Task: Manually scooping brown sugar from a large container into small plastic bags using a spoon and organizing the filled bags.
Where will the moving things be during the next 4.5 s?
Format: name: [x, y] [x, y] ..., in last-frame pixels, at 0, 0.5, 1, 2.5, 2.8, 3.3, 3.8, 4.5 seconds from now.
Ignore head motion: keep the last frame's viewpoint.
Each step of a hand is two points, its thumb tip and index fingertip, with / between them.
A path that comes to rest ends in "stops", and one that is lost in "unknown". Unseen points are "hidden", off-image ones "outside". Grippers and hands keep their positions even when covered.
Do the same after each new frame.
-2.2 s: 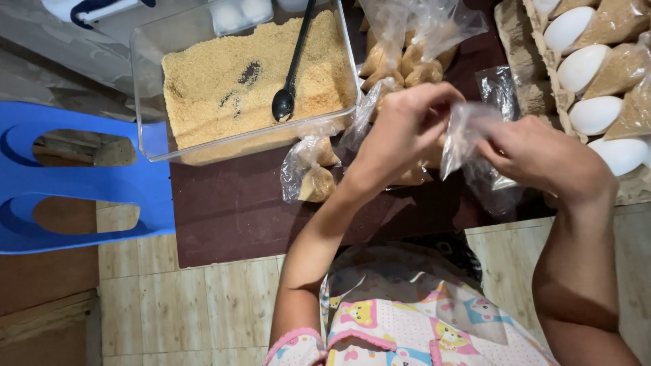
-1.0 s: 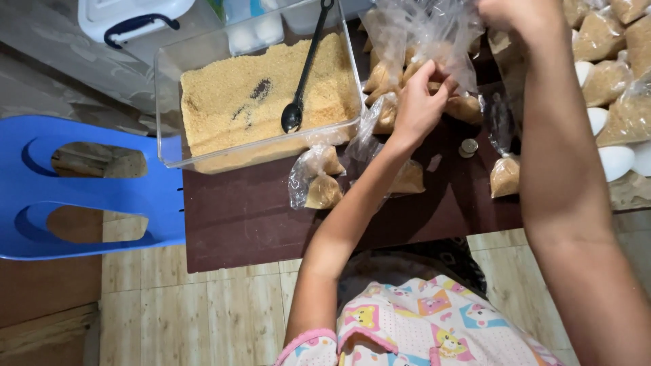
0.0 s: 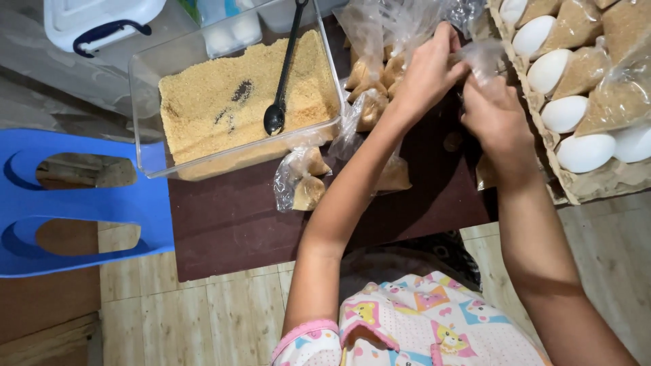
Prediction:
small bag of brown sugar: [453, 90] [456, 83] [440, 88] [436, 79] stops
small bag of brown sugar: [486, 173] [488, 172] [465, 58] [452, 51] stops
small bag of brown sugar: [393, 175] [393, 175] [393, 175] [393, 175] [393, 175] [393, 175] [393, 175] [401, 151]
left hand: [459, 65]/[454, 54] [446, 67]/[444, 75] [432, 66]/[426, 67] [427, 37]/[422, 38] [424, 42]/[419, 39] [423, 44]/[421, 35] [434, 90]/[409, 47] [392, 155]/[384, 141]
right hand: [472, 104]/[466, 86] [500, 104]/[474, 99] [521, 18]/[513, 20] outside [455, 13]/[446, 5] [447, 6]/outside [462, 32]/[456, 20] [402, 120]/[394, 121]

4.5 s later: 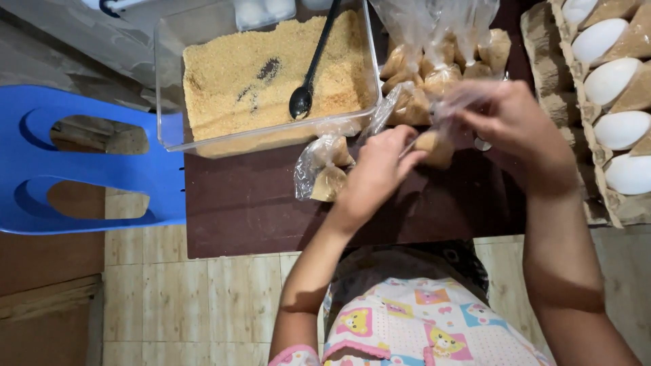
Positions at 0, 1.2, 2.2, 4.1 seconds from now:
small bag of brown sugar: [435, 148] [441, 109] [439, 109] hidden
small bag of brown sugar: [329, 184] [329, 184] [377, 172] [473, 98]
small bag of brown sugar: [339, 153] [339, 153] [350, 148] [427, 104]
left hand: [423, 152]/[416, 137] [418, 132]/[418, 122] [330, 153]/[328, 143] [458, 95]/[455, 86]
right hand: [444, 117]/[433, 117] [431, 108]/[441, 109] [380, 161]/[385, 162] outside

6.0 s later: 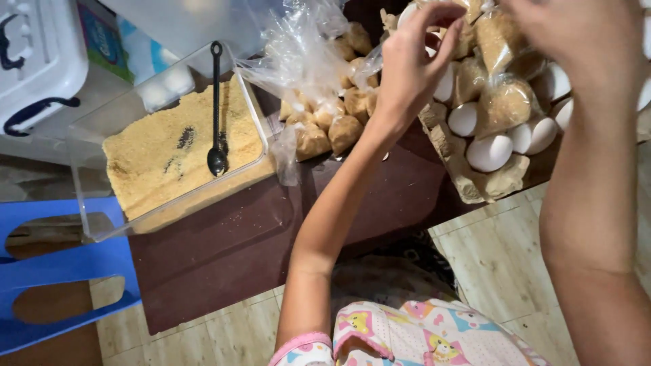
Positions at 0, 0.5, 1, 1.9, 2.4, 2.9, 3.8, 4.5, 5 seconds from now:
small bag of brown sugar: [463, 36] hidden hidden [308, 170] [304, 170] [299, 171] [299, 171] hidden hidden
small bag of brown sugar: [498, 41] [492, 71] [484, 105] [333, 169] [333, 166] [333, 166] [333, 166] hidden hidden
small bag of brown sugar: [468, 81] [468, 81] [468, 81] [468, 81] [468, 81] [468, 81] [466, 83] [310, 193] hidden
small bag of brown sugar: [505, 106] [505, 106] [505, 106] [505, 106] [505, 106] [505, 106] [500, 107] [343, 185] [342, 187]

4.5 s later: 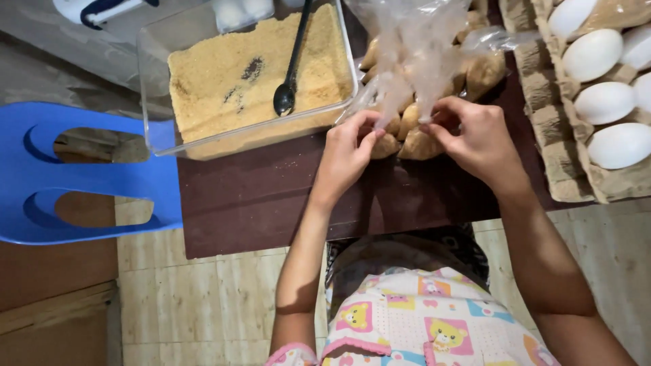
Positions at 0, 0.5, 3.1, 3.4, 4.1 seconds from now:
small bag of brown sugar: hidden hidden [615, 11] [504, 98] [453, 111]
small bag of brown sugar: hidden hidden hidden [639, 34] [507, 104]
left hand: [384, 132]/[387, 120] [401, 126]/[379, 91] outside [532, 76]/[529, 69] [481, 91]/[478, 87]
right hand: [430, 129]/[431, 113] [462, 127]/[462, 106] unknown

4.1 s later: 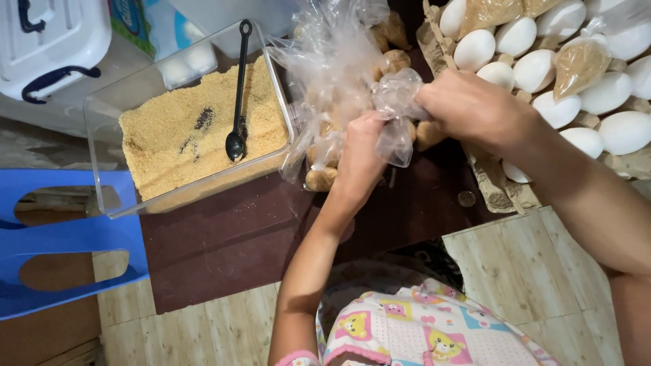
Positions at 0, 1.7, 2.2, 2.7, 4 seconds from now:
small bag of brown sugar: [431, 132] [426, 118] stops
small bag of brown sugar: [486, 13] hidden [419, 164] [368, 193] [354, 170]
small bag of brown sugar: [537, 6] hidden [452, 152] [394, 161] [381, 181]

